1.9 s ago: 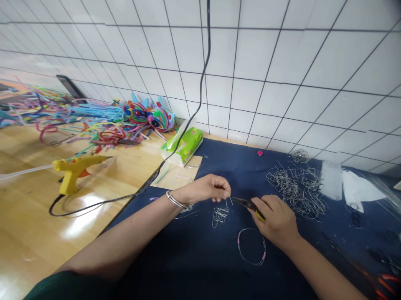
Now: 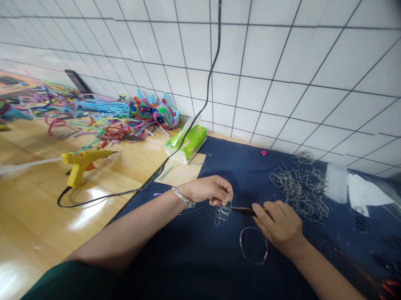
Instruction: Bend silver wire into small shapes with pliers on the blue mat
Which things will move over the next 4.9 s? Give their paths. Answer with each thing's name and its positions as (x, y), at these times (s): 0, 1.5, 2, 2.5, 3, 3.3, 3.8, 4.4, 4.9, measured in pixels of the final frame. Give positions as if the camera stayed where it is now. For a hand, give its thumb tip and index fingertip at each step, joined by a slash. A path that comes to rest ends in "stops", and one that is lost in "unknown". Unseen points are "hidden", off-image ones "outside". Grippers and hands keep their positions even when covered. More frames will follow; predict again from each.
left hand: (231, 200)/(230, 202) (229, 193)/(230, 199) (235, 196)/(234, 198) (235, 200)/(235, 201) (235, 203)/(234, 204) (235, 203)/(234, 204) (233, 198)/(234, 200) (229, 200)/(237, 206) (230, 200)/(236, 206)
right hand: (258, 214)/(254, 207) (254, 214)/(254, 208) (257, 215)/(256, 204) (257, 214)/(254, 207) (257, 215)/(253, 208) (258, 215)/(253, 208) (253, 218)/(252, 209) (248, 221)/(248, 214) (247, 222)/(247, 216)

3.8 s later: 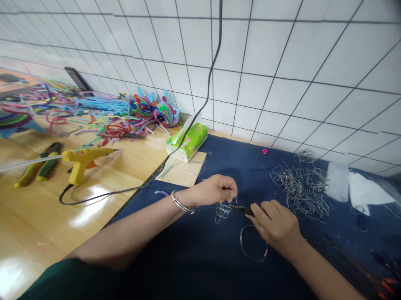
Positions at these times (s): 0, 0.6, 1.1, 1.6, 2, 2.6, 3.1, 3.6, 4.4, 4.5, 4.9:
small bent silver wire piece: (234, 202) (232, 205) (231, 206) (225, 180) stops
left hand: (234, 196)/(235, 198) (230, 198)/(237, 204) (231, 198)/(236, 204) (223, 174)/(227, 178) (224, 174)/(228, 177) (227, 206)/(225, 209) (228, 203)/(228, 210) (224, 201)/(225, 209) (225, 203)/(226, 210) (227, 205)/(226, 209) (230, 207)/(227, 208)
right hand: (253, 216)/(252, 207) (249, 219)/(248, 212) (247, 220)/(248, 214) (252, 211)/(252, 203) stops

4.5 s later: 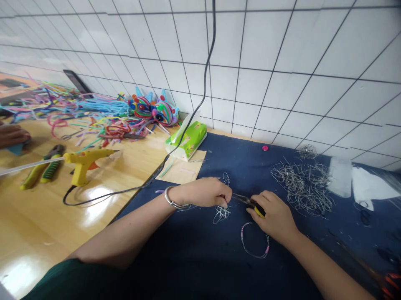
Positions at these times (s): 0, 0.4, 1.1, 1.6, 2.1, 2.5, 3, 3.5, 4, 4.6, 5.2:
yellow and black needle-nose pliers: (251, 203) (251, 203) (251, 204) (251, 204) (250, 208) (249, 211) (248, 211) (248, 210) (249, 211) (249, 213) (249, 208)
small bent silver wire piece: hidden hidden (224, 204) (227, 201) (229, 204) (228, 207) (227, 207) (228, 205) (229, 205) (231, 208) (229, 202)
left hand: (227, 203)/(226, 207) (230, 205)/(227, 206) (222, 201)/(228, 207) (227, 198)/(231, 198) (228, 200)/(230, 197) (228, 202)/(230, 198) (228, 203)/(229, 200) (230, 198)/(230, 196) (227, 196)/(234, 200) (228, 199)/(235, 205) (230, 195)/(230, 191)
right hand: (252, 207)/(252, 201) (253, 208)/(252, 201) (253, 208)/(252, 201) (253, 208)/(252, 202) (257, 211)/(255, 202) (257, 212)/(254, 205) (259, 212)/(253, 206) (259, 210)/(253, 206) (255, 213)/(253, 209) (253, 217)/(251, 212) (258, 211)/(254, 203)

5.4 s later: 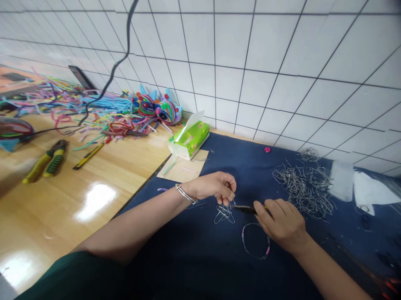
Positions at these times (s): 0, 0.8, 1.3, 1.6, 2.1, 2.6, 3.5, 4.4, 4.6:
yellow and black needle-nose pliers: (251, 209) (250, 212) (250, 210) (251, 211) (251, 213) (252, 206) (257, 204) (254, 206) (253, 207)
small bent silver wire piece: (232, 203) (233, 205) (234, 202) (235, 202) (235, 203) (227, 177) (229, 181) hidden hidden
left hand: (234, 198)/(235, 193) (236, 201)/(235, 196) (236, 194)/(236, 193) (236, 194)/(238, 195) (235, 195)/(239, 197) (225, 172)/(225, 172) (227, 203)/(230, 205) (218, 202)/(222, 205) (217, 202)/(224, 205)
right hand: (260, 212)/(256, 204) (259, 214)/(255, 207) (256, 214)/(254, 206) (255, 215)/(254, 209) (253, 218)/(252, 212) (254, 211)/(254, 204) (255, 209)/(255, 202) (255, 212)/(254, 204) (254, 213)/(253, 205)

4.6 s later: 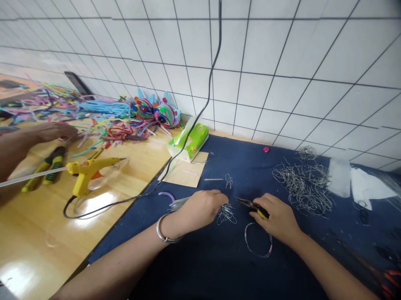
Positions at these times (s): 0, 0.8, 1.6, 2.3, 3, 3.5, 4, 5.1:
yellow and black needle-nose pliers: (254, 207) (255, 212) (251, 212) (249, 215) (249, 216) (249, 217) (247, 215) (247, 219)
small bent silver wire piece: (226, 208) (227, 208) (230, 208) (228, 211) (229, 213) (229, 213) (227, 211) (230, 214)
left hand: (219, 203)/(226, 206) (222, 199)/(227, 207) (227, 201)/(230, 205) (228, 204)/(229, 202) (229, 206)/(229, 204) (229, 206)/(230, 204) (230, 200)/(228, 201) (230, 206)/(236, 207)
right hand: (255, 212)/(254, 204) (257, 215)/(254, 208) (256, 213)/(253, 207) (257, 217)/(252, 208) (258, 216)/(252, 210) (257, 216)/(253, 211) (256, 217)/(252, 210) (250, 223)/(249, 218)

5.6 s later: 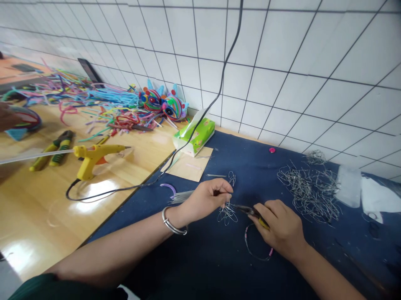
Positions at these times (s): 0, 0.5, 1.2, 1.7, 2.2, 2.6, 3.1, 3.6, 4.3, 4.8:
yellow and black needle-nose pliers: (252, 212) (249, 217) (248, 218) (248, 218) (246, 219) (245, 220) (247, 221) (249, 217) (254, 210) (254, 209)
small bent silver wire piece: (230, 204) (231, 210) (231, 212) (231, 211) (230, 210) (230, 212) (231, 214) (230, 202) (228, 184) hidden
left hand: (232, 196)/(232, 194) (233, 199)/(232, 198) (234, 203)/(233, 202) (234, 201)/(233, 201) (232, 200)/(232, 201) (231, 202)/(235, 205) (231, 204)/(235, 209) (229, 192)/(230, 195) (224, 184)/(229, 183) (229, 206)/(231, 207)

